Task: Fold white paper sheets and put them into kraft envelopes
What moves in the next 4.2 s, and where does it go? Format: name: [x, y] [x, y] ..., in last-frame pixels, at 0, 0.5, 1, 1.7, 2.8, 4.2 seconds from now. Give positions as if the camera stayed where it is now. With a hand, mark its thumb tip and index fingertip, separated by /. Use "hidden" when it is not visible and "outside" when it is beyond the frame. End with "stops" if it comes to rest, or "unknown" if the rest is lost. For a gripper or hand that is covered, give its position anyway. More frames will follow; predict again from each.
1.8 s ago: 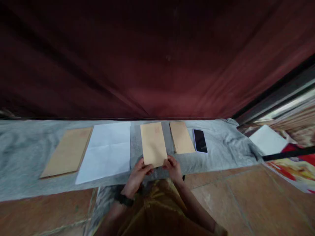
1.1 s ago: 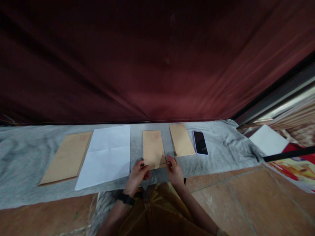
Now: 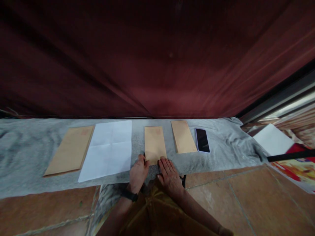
kraft envelope: [155, 144] [155, 143] [154, 143] [155, 144] [156, 142] [179, 137]
left hand: [147, 162]/[145, 160] [153, 168]/[157, 166] [150, 171]/[158, 163] [140, 173]/[150, 163] [157, 159]/[151, 150] [177, 154]/[176, 152]
right hand: [159, 175]/[159, 161] [159, 175]/[157, 163] [161, 175]/[159, 163] [167, 173]/[165, 161] [158, 167]/[157, 156] [191, 153]/[192, 148]

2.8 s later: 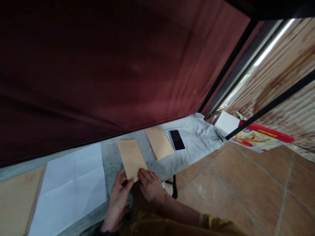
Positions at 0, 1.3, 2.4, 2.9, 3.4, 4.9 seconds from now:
kraft envelope: [132, 158] [155, 146] [159, 143] stops
left hand: [135, 176]/[128, 169] [155, 163]/[155, 160] [155, 157]/[154, 152] [156, 161]/[157, 152] [157, 160]/[158, 155] [156, 163]/[159, 153]
right hand: [141, 184]/[137, 173] [169, 157]/[169, 151] [170, 154]/[170, 149] [169, 153]/[170, 149] [170, 153]/[170, 150] [170, 154]/[175, 148]

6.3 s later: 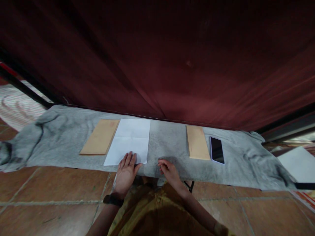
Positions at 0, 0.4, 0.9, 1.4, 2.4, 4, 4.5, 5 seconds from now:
white paper sheet: [130, 140] [129, 140] [142, 146] [151, 150] [154, 149] [146, 148] [146, 147] [147, 151]
left hand: [140, 164]/[136, 155] [132, 162]/[134, 155] [145, 170]/[153, 160] [155, 175]/[163, 168] [143, 154]/[141, 145] [133, 153]/[136, 144] [131, 145]/[129, 141] [135, 146]/[132, 149]
right hand: [162, 164]/[158, 163] [161, 164]/[157, 163] [165, 158]/[160, 158] [171, 154]/[169, 149] [171, 151]/[168, 145] [161, 150]/[159, 143] [162, 147]/[160, 144] unknown

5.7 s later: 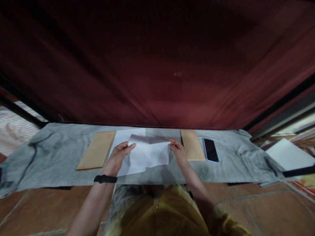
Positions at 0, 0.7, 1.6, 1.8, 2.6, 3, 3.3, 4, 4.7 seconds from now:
white paper sheet: [150, 150] [159, 136] [164, 152] stops
left hand: [137, 145]/[131, 149] [147, 149]/[146, 148] [149, 161]/[149, 157] [149, 161]/[147, 153] stops
right hand: [170, 145]/[169, 142] [180, 147]/[177, 146] [182, 165]/[179, 160] [182, 165]/[178, 160] [180, 165]/[177, 160] [176, 167]/[174, 158] [166, 166]/[162, 158] [164, 164]/[162, 157] [163, 165]/[162, 158]

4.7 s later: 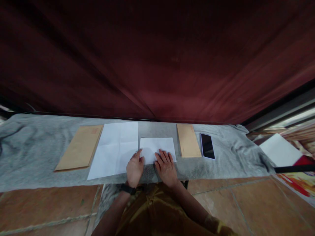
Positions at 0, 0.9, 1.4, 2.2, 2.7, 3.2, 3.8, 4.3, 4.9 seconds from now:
left hand: [142, 157]/[141, 150] [157, 169]/[159, 159] [159, 170]/[161, 160] [158, 170]/[160, 163] [159, 170]/[161, 161] [159, 171]/[160, 163] [158, 170]/[161, 161] [158, 170]/[161, 160] [157, 172]/[152, 158]
right hand: [156, 163]/[155, 155] [161, 162]/[158, 154] [166, 157]/[163, 150] [152, 151]/[148, 146] [152, 145]/[149, 139] [159, 160]/[156, 153] [161, 149]/[160, 143] [159, 153]/[159, 145] [164, 158]/[163, 149]

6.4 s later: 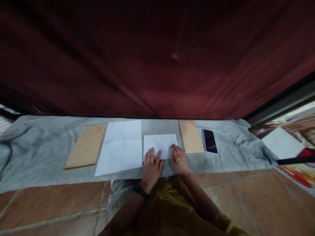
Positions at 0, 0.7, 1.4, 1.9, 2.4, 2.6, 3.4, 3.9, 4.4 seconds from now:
left hand: [161, 162]/[161, 151] [161, 162]/[162, 152] [161, 162]/[163, 152] [162, 163]/[164, 154] [162, 163]/[163, 154] [162, 163]/[163, 154] [153, 152]/[151, 144] [151, 139]/[151, 132] [150, 144]/[142, 135]
right hand: [174, 155]/[170, 146] [168, 158]/[165, 149] [175, 161]/[175, 150] [167, 163]/[165, 154] [166, 163]/[164, 154] [167, 163]/[166, 154] [165, 163]/[161, 156] stops

